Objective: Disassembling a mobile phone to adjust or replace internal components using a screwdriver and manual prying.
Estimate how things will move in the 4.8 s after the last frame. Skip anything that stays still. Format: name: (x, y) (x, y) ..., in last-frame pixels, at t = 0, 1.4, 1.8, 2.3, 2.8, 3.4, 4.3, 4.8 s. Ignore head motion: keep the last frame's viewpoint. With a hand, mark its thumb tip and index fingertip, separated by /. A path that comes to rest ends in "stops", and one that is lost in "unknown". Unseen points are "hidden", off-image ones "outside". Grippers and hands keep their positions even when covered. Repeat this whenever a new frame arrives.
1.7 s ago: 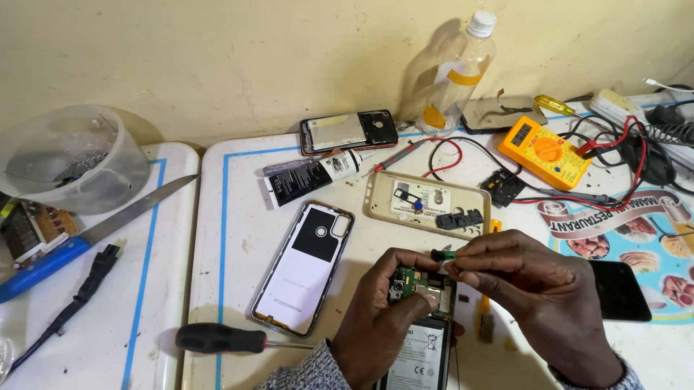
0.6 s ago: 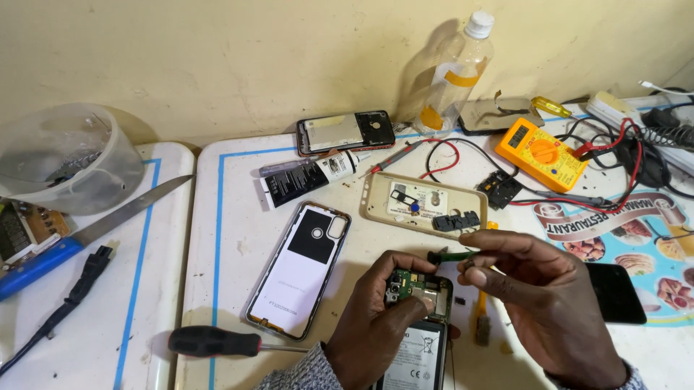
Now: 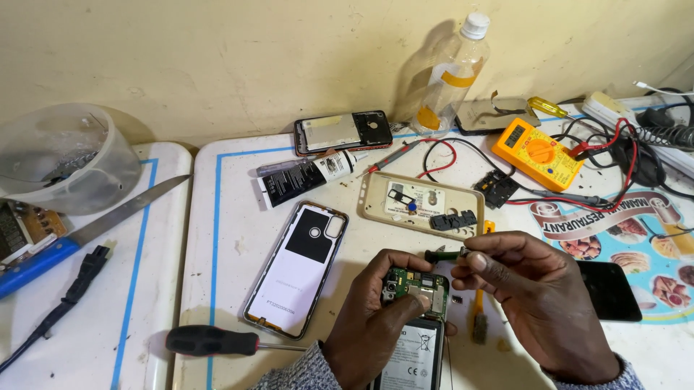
tiny phone component: (464, 252) (472, 251) (471, 257) (462, 263) (427, 276) stops
left hand: (427, 297)/(431, 274) (427, 292)/(430, 269) (427, 292)/(429, 269) (422, 292)/(426, 269) (424, 290)/(426, 265) (417, 281)/(426, 269) (417, 275)/(421, 267) (419, 275)/(426, 268)
right hand: (478, 266)/(468, 246) (484, 251)/(472, 243) (483, 257)/(474, 250) (470, 273)/(471, 256) (433, 289)/(438, 270) (427, 286)/(438, 275) (435, 281)/(434, 272) (436, 273)/(435, 269)

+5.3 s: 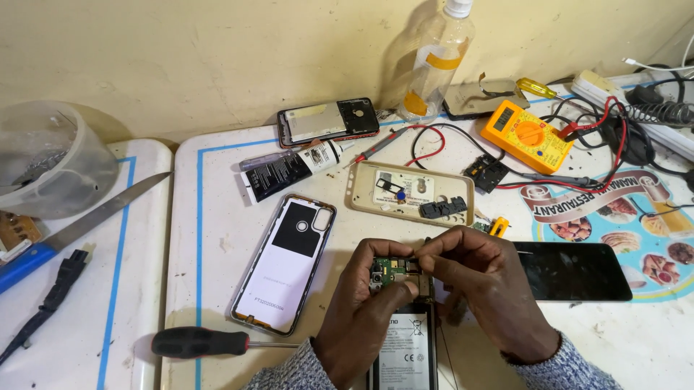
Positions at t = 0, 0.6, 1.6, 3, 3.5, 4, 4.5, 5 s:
opened Tecno phone with exposed battery: (402, 323) (406, 320) (401, 309) (392, 299) stops
green phone motherboard: (400, 277) (405, 274) (400, 259) (378, 246) stops
small yellow brush: hidden (473, 276) (464, 288) (464, 288) (464, 288) (464, 288) (464, 288) hidden
green precision screwdriver: (440, 244) (440, 244) (472, 252) (445, 250) stops
left hand: (412, 283)/(410, 257) (411, 273)/(404, 254) (403, 253)/(417, 250) (372, 244)/(391, 250) (372, 245)/(384, 258) (372, 245)/(389, 251) stops
right hand: (421, 259)/(422, 261) (502, 208)/(502, 209) (458, 262)/(449, 243) (407, 275)/(400, 255) (409, 276)/(399, 259) (413, 271)/(402, 248) (413, 271)/(404, 248) (412, 276)/(396, 255)

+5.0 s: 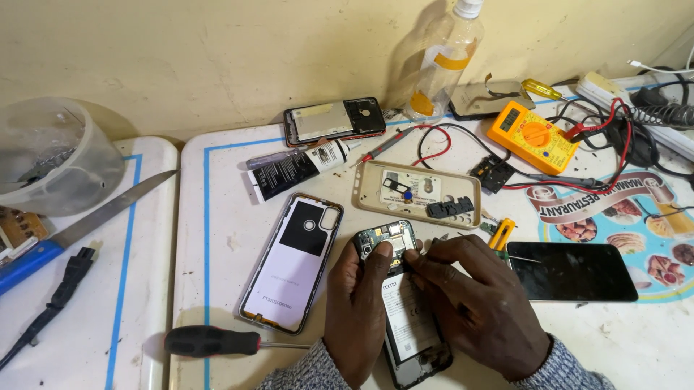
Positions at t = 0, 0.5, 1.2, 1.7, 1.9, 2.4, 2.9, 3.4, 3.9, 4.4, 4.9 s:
left hand: (384, 244)/(397, 250) (401, 254)/(401, 248) (406, 255)/(397, 235) (406, 260)/(399, 242) (402, 255)/(400, 249) (393, 248)/(384, 265) (382, 244)/(375, 257) (382, 244)/(379, 251) (386, 244)/(383, 251) stops
right hand: (421, 276)/(406, 255) (428, 284)/(410, 255) (422, 264)/(426, 253) (418, 260)/(427, 258) (419, 260)/(428, 258) (420, 265)/(422, 259) (420, 273)/(405, 254) (422, 273)/(403, 255) (424, 273)/(406, 252) (421, 273)/(404, 259) (415, 271)/(403, 251)

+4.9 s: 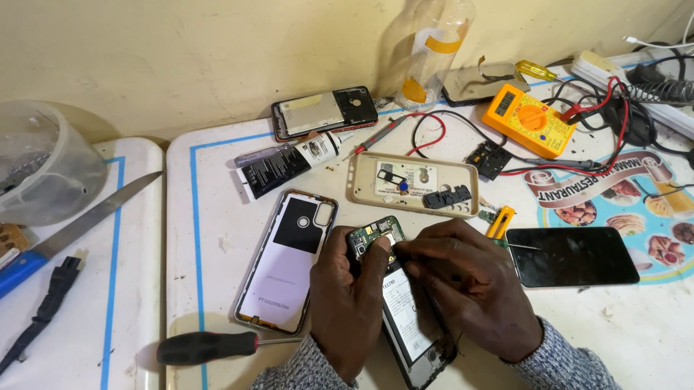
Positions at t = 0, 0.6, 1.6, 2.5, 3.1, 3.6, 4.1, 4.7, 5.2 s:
opened Tecno phone with exposed battery: (402, 300) (402, 300) (403, 296) (450, 281) (444, 281) (445, 280) (448, 281) (449, 284) (456, 286)
green phone motherboard: (376, 243) (376, 243) (373, 240) (410, 280) (409, 273) (412, 268) (412, 276) (412, 272) (418, 270)
left hand: (380, 238)/(380, 250) (380, 238)/(376, 254) (383, 238)/(377, 220) (415, 261)/(421, 246) (416, 263)/(423, 241) (418, 263)/(426, 238) (420, 267)/(427, 243) (422, 270)/(429, 248) (428, 272)/(437, 248)
right hand: (413, 264)/(399, 244) (413, 270)/(398, 249) (421, 269)/(402, 247) (442, 251)/(439, 246) (427, 262)/(442, 252) (424, 265)/(444, 255) (433, 267)/(435, 259) (428, 265)/(435, 259) (435, 265)/(439, 248)

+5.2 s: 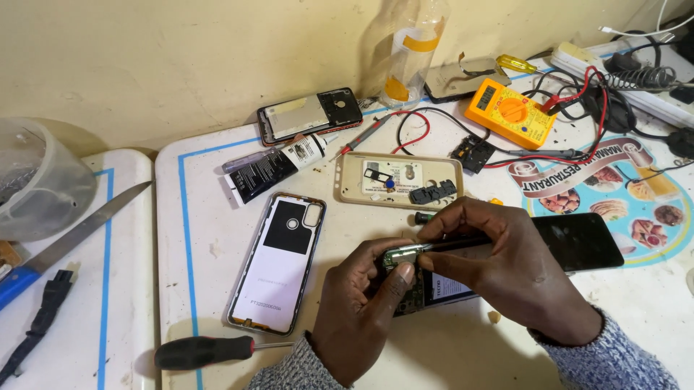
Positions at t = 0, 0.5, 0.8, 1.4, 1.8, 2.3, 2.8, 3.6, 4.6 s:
opened Tecno phone with exposed battery: (438, 277) (436, 279) (434, 279) (428, 283) (432, 281) (431, 263) (404, 285) (401, 286) (393, 286)
green phone motherboard: (401, 264) (402, 272) (400, 273) (391, 273) (396, 273) (397, 233) (372, 238) (372, 240) (366, 239)
left hand: (409, 265)/(419, 241) (418, 268)/(421, 244) (415, 266)/(414, 246) (409, 267)/(410, 258) (411, 267)/(412, 256) (416, 262)/(421, 230) (378, 255)/(377, 289) (379, 259)/(381, 286) (373, 253)/(370, 285)
right hand: (418, 258)/(422, 242) (425, 259)/(432, 252) (422, 258)/(428, 253) (420, 265)/(416, 254) (424, 261)/(424, 255) (441, 233)/(442, 222) (409, 252)/(402, 236) (409, 251)/(396, 241) (413, 269)/(393, 241)

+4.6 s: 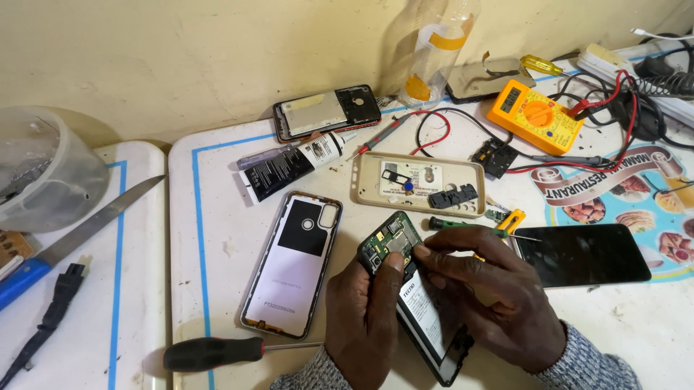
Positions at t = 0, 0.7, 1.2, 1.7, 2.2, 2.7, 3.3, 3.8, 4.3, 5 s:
opened Tecno phone with exposed battery: (415, 295) (409, 296) (413, 304) (409, 310) (410, 315) (417, 320) (424, 327) (429, 325) (434, 326) (438, 333)
green phone motherboard: (388, 244) (390, 238) (402, 244) (401, 250) (405, 256) (411, 260) (416, 266) (418, 271) (421, 276) (426, 280)
left hand: (394, 259)/(390, 292) (385, 247)/(398, 252) (399, 252)/(411, 254) (396, 250)/(411, 248) (403, 257)/(416, 244) (418, 259)/(434, 245) (419, 263)/(438, 260) (427, 274)/(444, 253) (433, 281)/(449, 261) (435, 283)/(447, 273)
right hand: (437, 278)/(418, 248) (436, 275)/(414, 252) (430, 263)/(445, 245) (449, 256)/(432, 220) (437, 254)/(433, 229) (438, 242)/(435, 233) (423, 247)/(434, 242) (445, 254)/(442, 243) (448, 259)/(444, 245) (435, 264)/(442, 264)

